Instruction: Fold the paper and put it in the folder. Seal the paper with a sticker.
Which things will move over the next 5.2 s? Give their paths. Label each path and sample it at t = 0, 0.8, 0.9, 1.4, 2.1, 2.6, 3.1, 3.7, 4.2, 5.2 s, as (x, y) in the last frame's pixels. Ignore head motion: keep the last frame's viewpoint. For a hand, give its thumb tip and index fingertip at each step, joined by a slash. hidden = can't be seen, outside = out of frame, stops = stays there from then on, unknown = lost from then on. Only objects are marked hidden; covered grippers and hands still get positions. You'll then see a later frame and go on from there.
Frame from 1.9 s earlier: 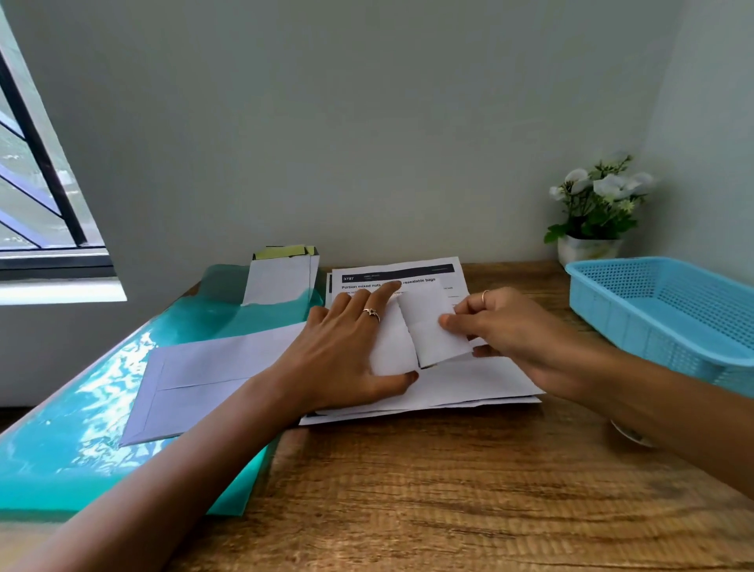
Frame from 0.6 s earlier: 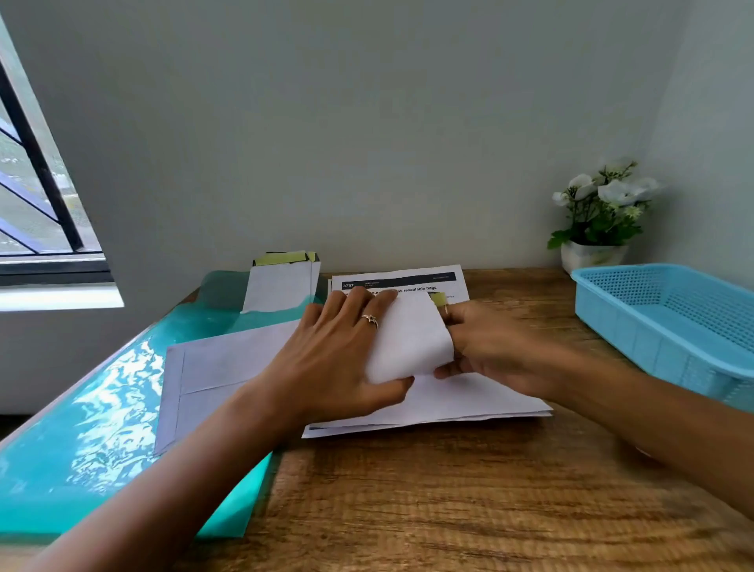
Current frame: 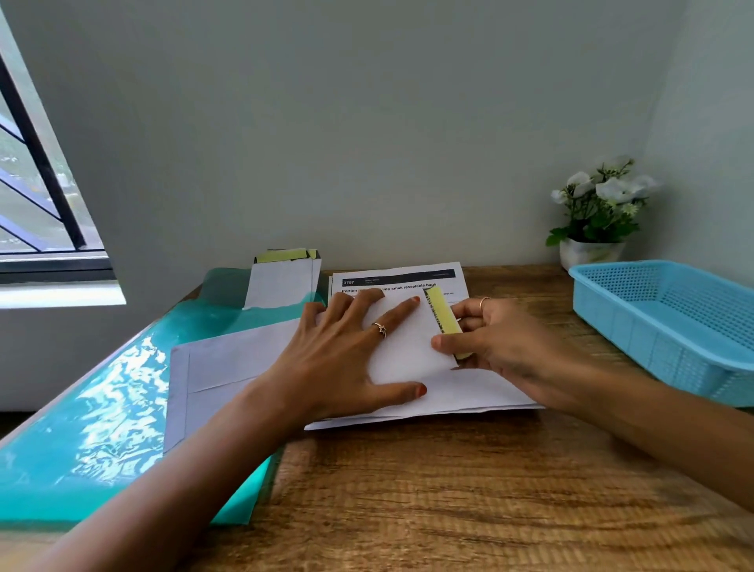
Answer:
long white envelope: (289, 351) (379, 407) (373, 407) (390, 393) (449, 337) (461, 385) stops
roll of patterned stickers: (646, 430) (646, 430) (646, 430) (646, 430) (646, 430) (646, 430) (621, 411) (503, 367) (489, 350) (504, 368)
left hand: (421, 390)/(416, 289) (383, 327)/(378, 323) (382, 320)/(374, 315) (471, 300)/(430, 255) (416, 291)/(437, 264) (450, 366)/(442, 333) (497, 355)/(501, 313) (494, 376)/(511, 340) (517, 381)/(502, 352) (534, 390)/(546, 382)
right hand: (429, 342)/(432, 313) (453, 289)/(427, 284) (448, 284)/(425, 283) (448, 245)/(447, 245) (523, 257)/(505, 253) (644, 388)/(650, 381) (626, 425)/(609, 400) (527, 388)/(506, 370) (512, 377)/(507, 342) (530, 377)/(498, 342)

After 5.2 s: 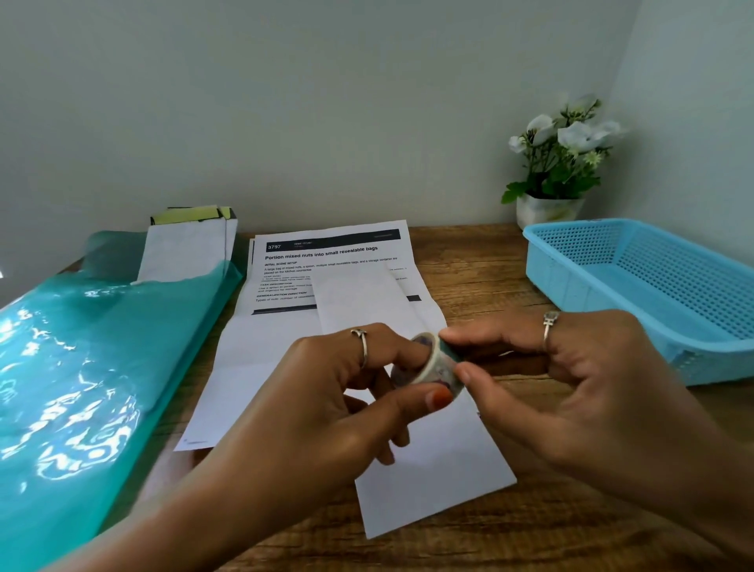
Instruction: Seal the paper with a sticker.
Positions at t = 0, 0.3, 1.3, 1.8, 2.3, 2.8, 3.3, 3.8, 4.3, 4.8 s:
roll of patterned stickers: (429, 366) (434, 370) (433, 363) (437, 366) (425, 357) (432, 353) (433, 351) (437, 358) (436, 355) (421, 336)
left hand: (459, 405)/(478, 389) (466, 411)/(479, 393) (453, 391)/(470, 377) (452, 384)/(469, 374) (434, 376)/(456, 364) (446, 382)/(456, 367) (428, 383)/(449, 369) (454, 396)/(460, 369) (453, 394)/(459, 380) (430, 377)/(444, 356)
right hand: (456, 384)/(421, 333) (455, 376)/(427, 346) (456, 368)/(429, 328) (458, 356)/(441, 331) (452, 383)/(430, 332) (468, 385)/(454, 341) (461, 395)/(438, 328) (437, 398)/(440, 329) (442, 393)/(465, 340) (460, 357)/(458, 302)

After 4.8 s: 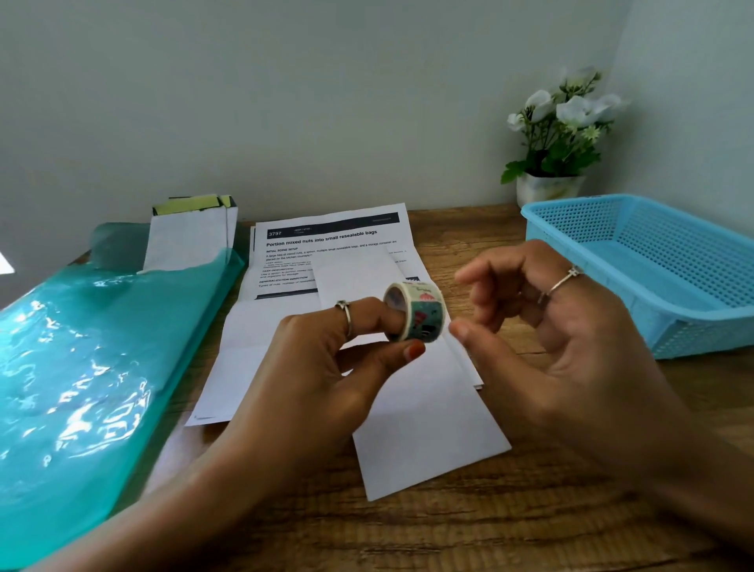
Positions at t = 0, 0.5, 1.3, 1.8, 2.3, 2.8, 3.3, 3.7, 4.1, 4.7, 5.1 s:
roll of patterned stickers: (415, 313) (421, 317) (425, 312) (419, 321) (429, 325) (422, 320) (427, 332) (419, 334) (418, 337) (407, 346) (470, 357)
teal stamp sticker: hidden hidden hidden hidden hidden hidden hidden (426, 334) (430, 331) (464, 297) (507, 264)
left hand: (423, 350)/(438, 331) (440, 355)/(443, 329) (439, 350)/(449, 316) (424, 366)/(431, 332) (436, 366)/(449, 334) (438, 354)/(451, 318) (442, 363)/(456, 333) (441, 354)/(452, 337) (439, 350)/(446, 335) (436, 343)/(430, 345) (505, 385)/(503, 371)
right hand: (452, 330)/(449, 278) (460, 320)/(448, 304) (470, 307)/(457, 289) (452, 327)/(444, 310) (460, 338)/(455, 331) (455, 319)/(434, 274) (448, 331)/(439, 320) (447, 344)/(431, 335) (447, 335)/(439, 335) (491, 292)/(478, 297) (531, 243)/(512, 250)

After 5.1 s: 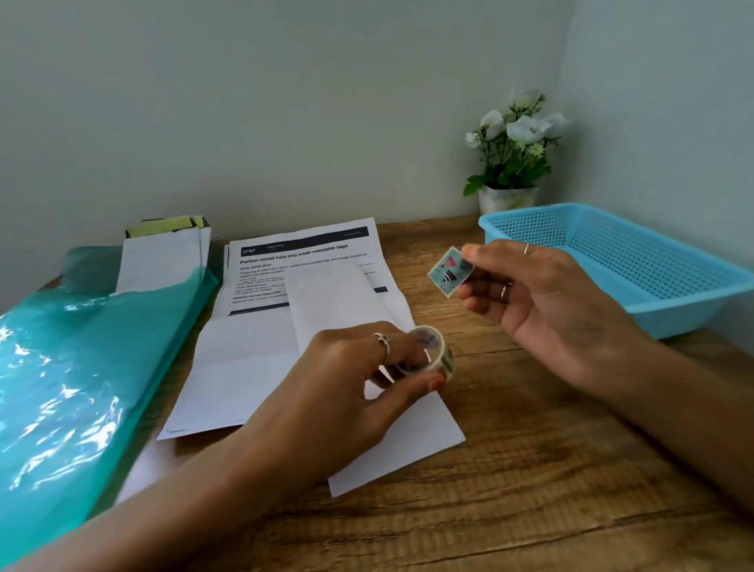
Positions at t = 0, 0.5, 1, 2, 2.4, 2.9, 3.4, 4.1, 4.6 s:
roll of patterned stickers: (424, 357) (552, 363) (535, 373) stops
teal stamp sticker: (451, 271) (472, 252) (470, 251) (415, 285) (415, 351) (418, 402) (420, 411) stops
left hand: (448, 379)/(452, 368) (541, 391)/(556, 368) (473, 285)/(462, 303) (413, 285)/(415, 282) (425, 339)/(427, 341) (420, 389)/(431, 375) (428, 395)/(434, 400) (435, 407)/(438, 402) (435, 407)/(441, 397)
right hand: (469, 252)/(456, 258) (480, 234)/(471, 239) (483, 232)/(472, 236) (449, 266)/(438, 230) (410, 338)/(416, 343) (421, 399)/(424, 406) (420, 414)/(432, 422) (416, 430)/(431, 429) (415, 431)/(432, 426)

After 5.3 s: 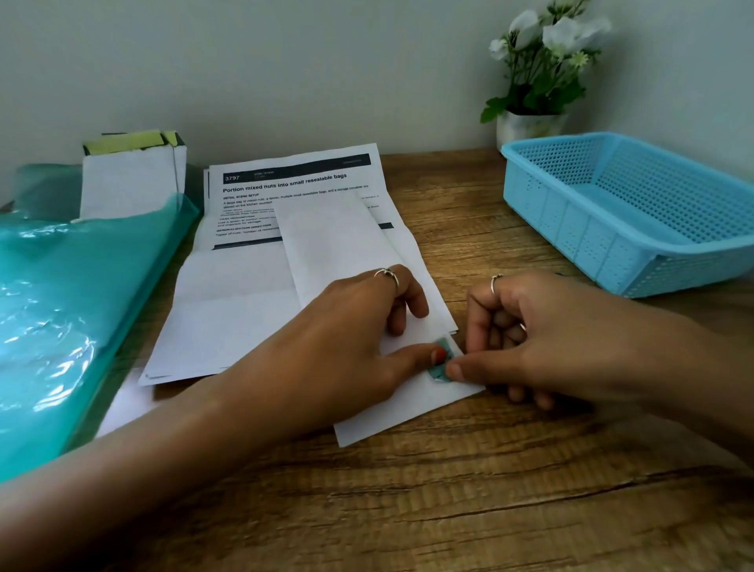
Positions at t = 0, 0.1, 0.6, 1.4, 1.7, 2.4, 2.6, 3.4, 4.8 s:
long white envelope: (353, 283) (353, 283) (353, 283) (353, 283) (353, 283) (353, 283) (353, 283) (353, 283) (398, 278)
teal stamp sticker: (445, 361) (445, 360) (442, 361) (441, 363) (440, 367) (438, 363) (439, 361) (446, 380) (455, 385)
left hand: (455, 350)/(441, 311) (452, 349)/(436, 313) (448, 356)/(440, 323) (420, 338)/(433, 328) (465, 374)/(444, 326) (462, 375)/(445, 308) (462, 377)/(446, 312) (463, 491)/(499, 379) (393, 321)/(400, 252)
right hand: (435, 365)/(464, 357) (431, 360)/(463, 355) (458, 341)/(459, 333) (434, 343)/(435, 346) (433, 342)/(436, 351) (430, 333)/(433, 340) (431, 337)/(435, 340) (426, 346)/(446, 329) (430, 392)/(418, 291)

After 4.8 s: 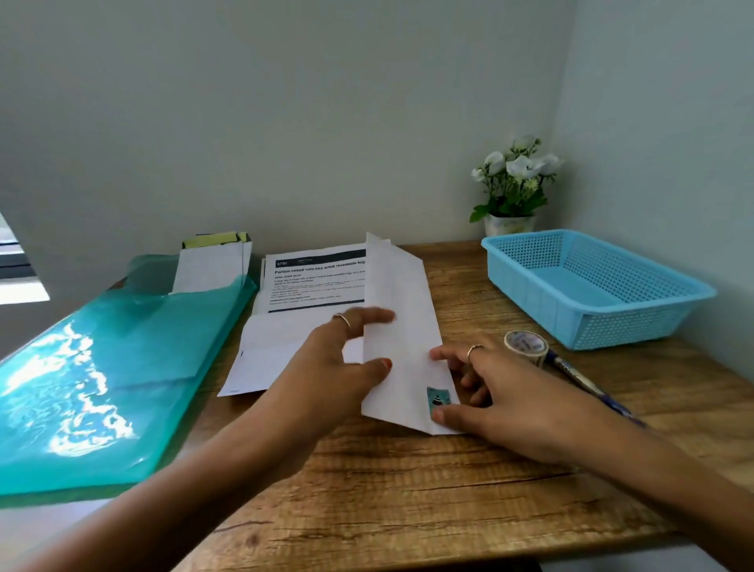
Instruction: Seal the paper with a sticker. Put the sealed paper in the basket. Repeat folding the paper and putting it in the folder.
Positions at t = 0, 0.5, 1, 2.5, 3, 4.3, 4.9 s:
long white envelope: (404, 336) (449, 250) (611, 284) (592, 287) stops
teal stamp sticker: (439, 403) (517, 287) (726, 284) hidden hidden hidden hidden
printed sheet headed 3797: (330, 316) (330, 316) (330, 316) (330, 316) (340, 312) (338, 325) (339, 346)
left hand: (395, 355)/(400, 310) (451, 277)/(448, 233) (620, 268)/(582, 242) (278, 278)/(283, 269) (277, 272)/(262, 256) (216, 229)/(249, 247) (322, 296)/(332, 280)
right hand: (421, 406)/(414, 339) (510, 324)/(494, 258) outside/(705, 281) (356, 293)/(374, 280) (357, 250)/(367, 232) (379, 218)/(376, 246) (333, 301)/(331, 292)

